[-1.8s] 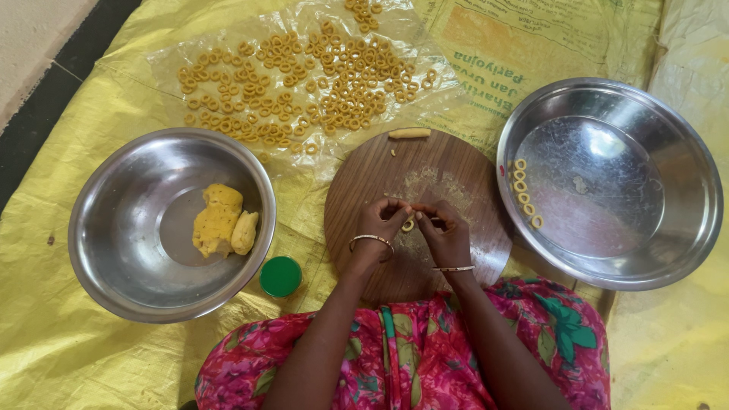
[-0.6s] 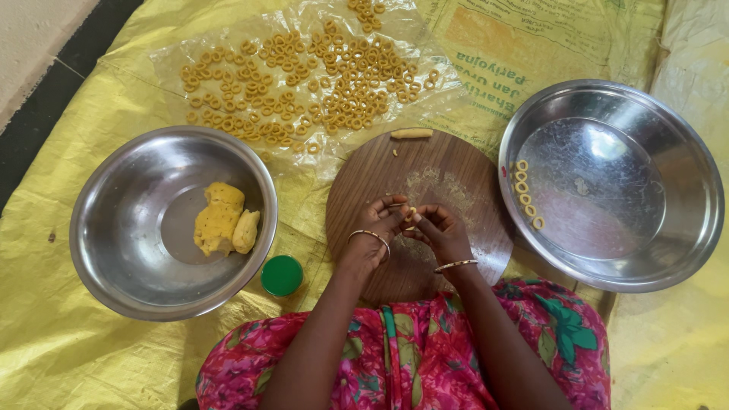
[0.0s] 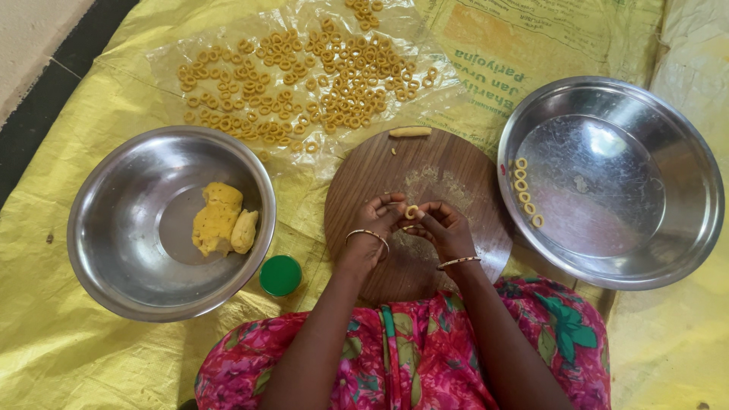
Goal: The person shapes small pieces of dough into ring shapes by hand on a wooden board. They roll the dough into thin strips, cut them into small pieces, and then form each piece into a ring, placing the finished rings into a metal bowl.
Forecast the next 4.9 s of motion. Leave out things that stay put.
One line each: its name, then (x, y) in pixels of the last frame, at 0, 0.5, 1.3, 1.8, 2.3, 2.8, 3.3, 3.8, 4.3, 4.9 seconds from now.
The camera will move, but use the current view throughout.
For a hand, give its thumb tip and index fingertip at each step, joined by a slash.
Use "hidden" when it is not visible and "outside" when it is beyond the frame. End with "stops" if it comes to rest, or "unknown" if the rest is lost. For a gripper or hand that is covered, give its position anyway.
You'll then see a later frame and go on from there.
small dough ring: (412, 212) (413, 213) (414, 212) (413, 212) (412, 212) (411, 213) (407, 209) (406, 205) (413, 211) (521, 163)
left hand: (403, 205)/(403, 197) (409, 209)/(403, 198) (406, 208)/(402, 199) (405, 208)/(402, 199) (413, 213)/(409, 212) (409, 212)/(403, 204) (405, 209)/(400, 200) (398, 205)/(399, 197) (403, 211)/(404, 202) (393, 208)/(396, 203)
right hand: (421, 213)/(418, 212) (421, 214)/(419, 213) (424, 212)/(419, 209) (424, 212)/(420, 207) (419, 213)/(417, 207) (421, 213)/(419, 207) (511, 222)/(526, 203) (513, 235)/(521, 225) (419, 210)/(418, 207) (531, 162)/(533, 160)

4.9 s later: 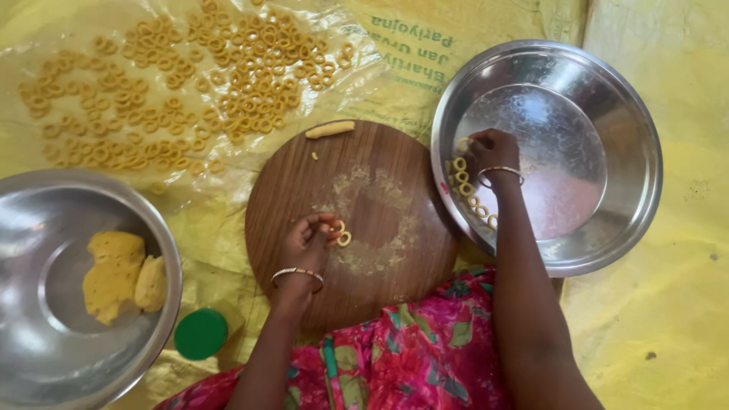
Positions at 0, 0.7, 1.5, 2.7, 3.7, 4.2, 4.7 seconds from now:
small dough ring: (338, 227) (338, 227) (338, 227) (466, 142) stops
small dough ring: (344, 238) (344, 238) (344, 238) (344, 238) (348, 238) (405, 144) (467, 123)
small dough ring: hidden hidden hidden (324, 239) (325, 232) (328, 221) (331, 226)
right hand: (473, 144)/(475, 140) (476, 146)/(468, 143) (348, 221)/(353, 215) (476, 140)/(479, 141) (353, 230)/(354, 224) (418, 147)/(420, 143) (474, 126)/(479, 123)

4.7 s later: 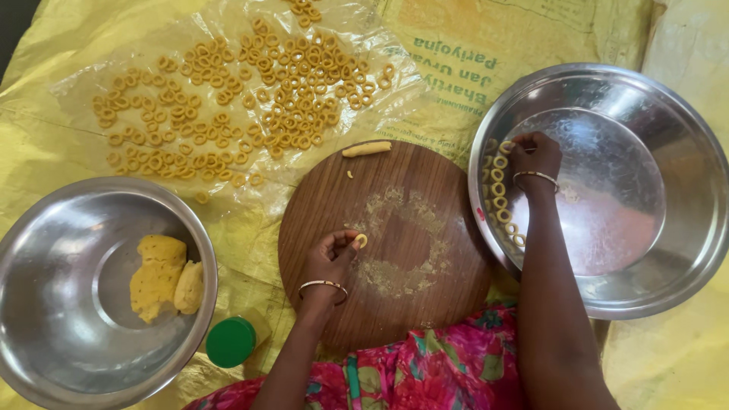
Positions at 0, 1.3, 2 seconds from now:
wide steel bowl: (601, 189) (584, 203) (577, 207)
small dough ring: (507, 147) (454, 242) (454, 242)
right hand: (513, 146)/(517, 143) (463, 196)/(477, 182) (384, 234)/(374, 231)

